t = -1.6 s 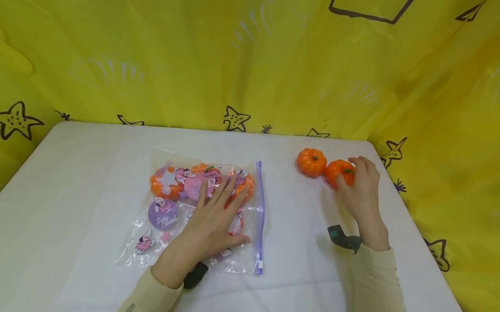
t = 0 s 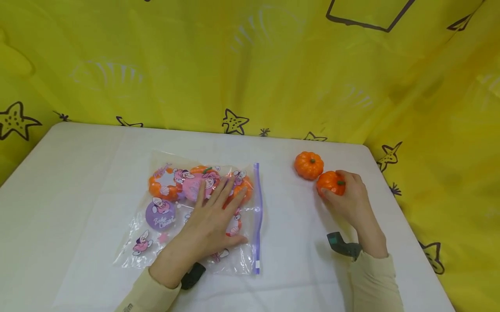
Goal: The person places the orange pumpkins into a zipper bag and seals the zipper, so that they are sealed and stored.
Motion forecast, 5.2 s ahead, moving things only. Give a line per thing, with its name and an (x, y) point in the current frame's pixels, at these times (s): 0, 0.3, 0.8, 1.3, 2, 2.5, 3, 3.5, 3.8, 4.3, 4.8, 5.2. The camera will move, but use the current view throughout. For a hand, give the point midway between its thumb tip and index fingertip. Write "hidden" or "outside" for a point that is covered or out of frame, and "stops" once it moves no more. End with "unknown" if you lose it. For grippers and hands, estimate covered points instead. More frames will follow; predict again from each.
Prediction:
small orange pumpkin: (332, 185) (329, 183) (318, 183) (299, 190) (279, 202) (272, 209) (259, 218) (256, 219) (252, 219) (248, 225) (244, 224) (243, 223)
right hand: (334, 182) (332, 181) (318, 182) (299, 190) (277, 204) (270, 211) (268, 215) (272, 217) (266, 219) (268, 224) (268, 226) (266, 230)

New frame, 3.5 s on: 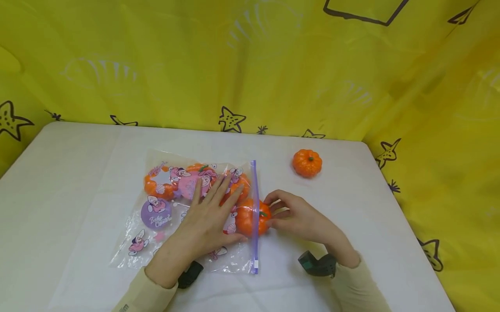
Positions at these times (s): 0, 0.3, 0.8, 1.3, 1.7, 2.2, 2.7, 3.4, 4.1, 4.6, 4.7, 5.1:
small orange pumpkin: (252, 218) (248, 218) (244, 224) (240, 222) (240, 222) hidden hidden hidden hidden hidden hidden hidden
right hand: (269, 215) (263, 217) (265, 222) (265, 224) (262, 228) (258, 226) (280, 206) (299, 178) (309, 163) (306, 156) (304, 156) (302, 158)

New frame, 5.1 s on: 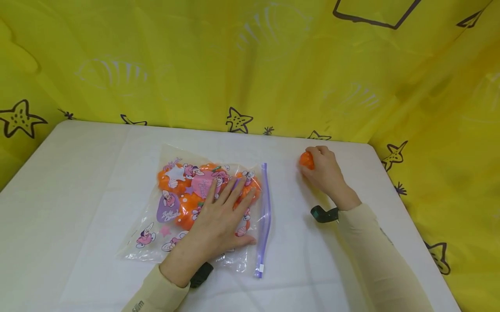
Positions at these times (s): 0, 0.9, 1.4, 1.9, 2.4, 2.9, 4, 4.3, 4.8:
small orange pumpkin: (312, 161) (311, 161) (311, 166) (308, 175) (298, 188) (293, 196) (272, 219) (268, 221) (274, 219)
right hand: (309, 159) (309, 159) (308, 165) (303, 174) (294, 187) (288, 195) (282, 215) (280, 218) (285, 215)

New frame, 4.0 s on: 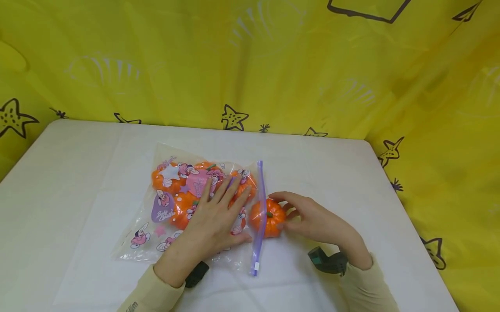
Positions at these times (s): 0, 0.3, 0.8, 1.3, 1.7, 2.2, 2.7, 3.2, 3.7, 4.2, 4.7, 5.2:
small orange pumpkin: (268, 218) (264, 220) (272, 218) (261, 221) (248, 224) (247, 223) (242, 223) (239, 226) stops
right hand: (278, 213) (275, 217) (281, 213) (269, 216) (265, 219) (269, 229) (260, 231) (258, 232) (267, 222) (271, 202) (265, 203) (265, 190)

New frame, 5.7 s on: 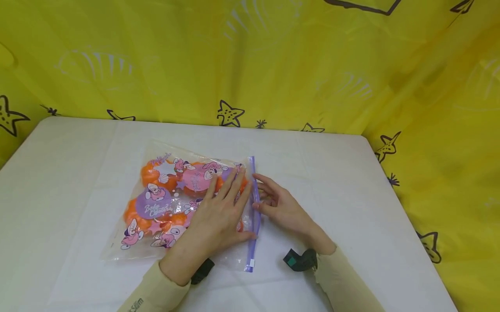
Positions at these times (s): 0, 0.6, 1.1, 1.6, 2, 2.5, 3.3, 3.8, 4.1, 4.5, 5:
right hand: (255, 191) (255, 194) (261, 196) (264, 198) (266, 209) (259, 230) (252, 242) (252, 244) (251, 248) stops

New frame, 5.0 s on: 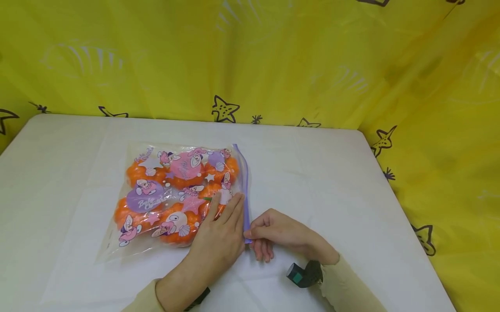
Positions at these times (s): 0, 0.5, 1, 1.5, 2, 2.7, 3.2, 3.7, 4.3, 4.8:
right hand: (253, 245) (253, 236) (251, 219) (249, 210) (247, 204) (245, 193) (243, 186) (241, 180) (241, 173) (241, 170)

